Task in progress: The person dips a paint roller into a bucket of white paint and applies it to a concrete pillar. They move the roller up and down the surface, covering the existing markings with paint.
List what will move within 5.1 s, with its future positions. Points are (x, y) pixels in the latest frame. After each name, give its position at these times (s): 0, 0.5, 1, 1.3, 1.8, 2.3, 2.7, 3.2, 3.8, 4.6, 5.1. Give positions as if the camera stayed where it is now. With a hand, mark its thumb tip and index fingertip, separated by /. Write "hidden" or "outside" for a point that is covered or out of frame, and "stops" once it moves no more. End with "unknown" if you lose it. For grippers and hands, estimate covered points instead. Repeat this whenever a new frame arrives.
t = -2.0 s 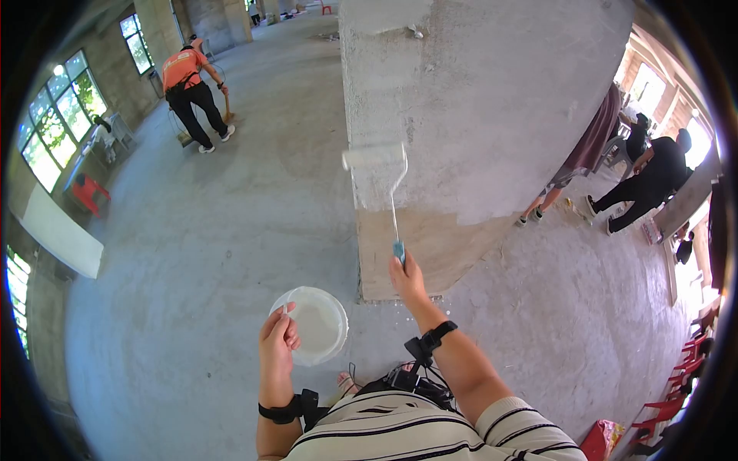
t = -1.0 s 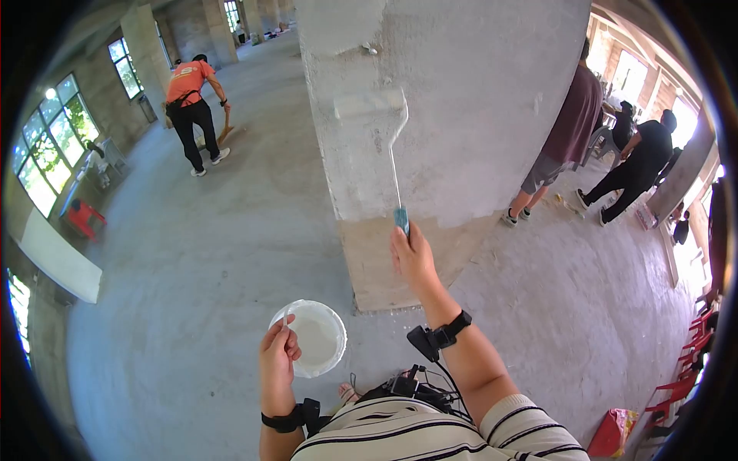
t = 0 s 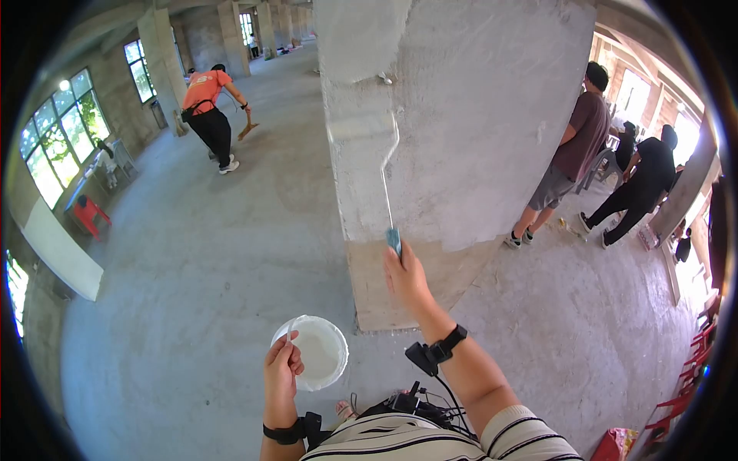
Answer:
small paint roller with blue handle: (383, 168) (373, 145) (387, 253) (380, 233) (375, 219) (415, 261) (412, 221) (402, 238) (398, 183) (463, 100) (431, 112)
right hand: (387, 251)/(389, 257) (374, 230)/(375, 240) (391, 309)/(394, 313) (385, 297)/(388, 301) (381, 282)/(386, 284) (413, 316)/(412, 321) (410, 287)/(410, 295) (400, 298)/(402, 303) (400, 262)/(394, 259) (461, 198)/(444, 200) (431, 194)/(428, 198)

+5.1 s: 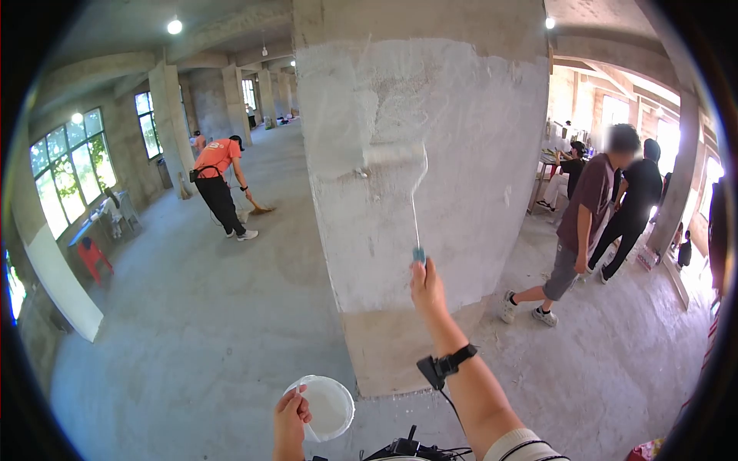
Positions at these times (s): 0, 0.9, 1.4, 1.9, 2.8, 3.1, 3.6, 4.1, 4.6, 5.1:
small paint roller with blue handle: (413, 192) (399, 128) (409, 184) (409, 131) (424, 99) (427, 215) (420, 312) (436, 316) (416, 273) (422, 111)
right hand: (416, 264)/(414, 267) (407, 209)/(409, 215) (417, 257)/(413, 270) (416, 209)/(414, 224) (426, 182)/(421, 199) (427, 281)/(425, 288) (427, 361)/(430, 364) (438, 366)/(434, 370) (422, 335)/(423, 322) (433, 199)/(437, 168)

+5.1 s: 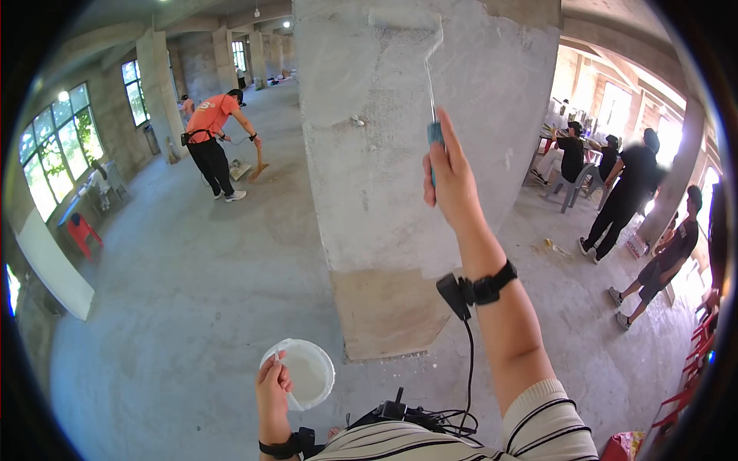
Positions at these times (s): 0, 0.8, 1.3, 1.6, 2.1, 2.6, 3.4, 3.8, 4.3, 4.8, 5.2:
small paint roller with blue handle: (427, 62) (403, 279) (394, 191) (395, 258) (379, 257) (369, 245) (359, 231) (403, 295) (409, 283) (402, 197) (410, 283)
left hand: (277, 363)/(284, 355) (274, 365)/(282, 360) (271, 367)/(280, 360) (268, 369)/(276, 362) stops
right hand: (434, 152)/(439, 122) (415, 332)/(418, 310) (401, 271)/(407, 242) (404, 317)/(408, 293) (390, 318)/(392, 294) (379, 304)/(383, 280) (377, 297)/(376, 272) (418, 343)/(420, 324) (419, 335)/(424, 326) (404, 277)/(410, 263) (419, 332)/(424, 321)

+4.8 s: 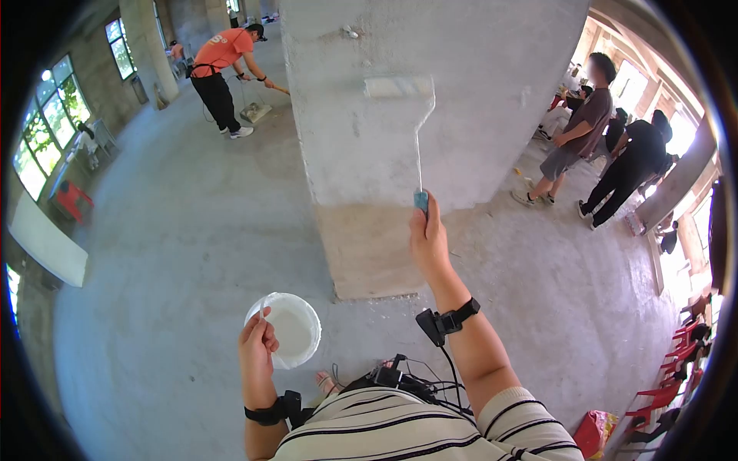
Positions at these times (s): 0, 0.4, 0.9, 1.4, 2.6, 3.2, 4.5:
small paint roller with blue handle: (417, 129) (416, 224) (410, 187) (409, 189) (453, 200) (465, 82) (396, 198)
white plastic paint bucket: (284, 330) (284, 329) (287, 330) (286, 332) (302, 331) (311, 335) (292, 334)
left hand: (261, 320)/(269, 311) (261, 320)/(268, 313) (260, 320)/(269, 312) (259, 321)/(267, 311) (269, 323)/(276, 313) (276, 327)/(282, 316) (271, 322)/(280, 313)
right hand: (415, 219)/(422, 203) (424, 277)/(429, 265) (421, 255)/(430, 229) (420, 254)/(427, 229) (456, 264)/(462, 240) (466, 175)/(473, 147) (398, 259)/(406, 249)

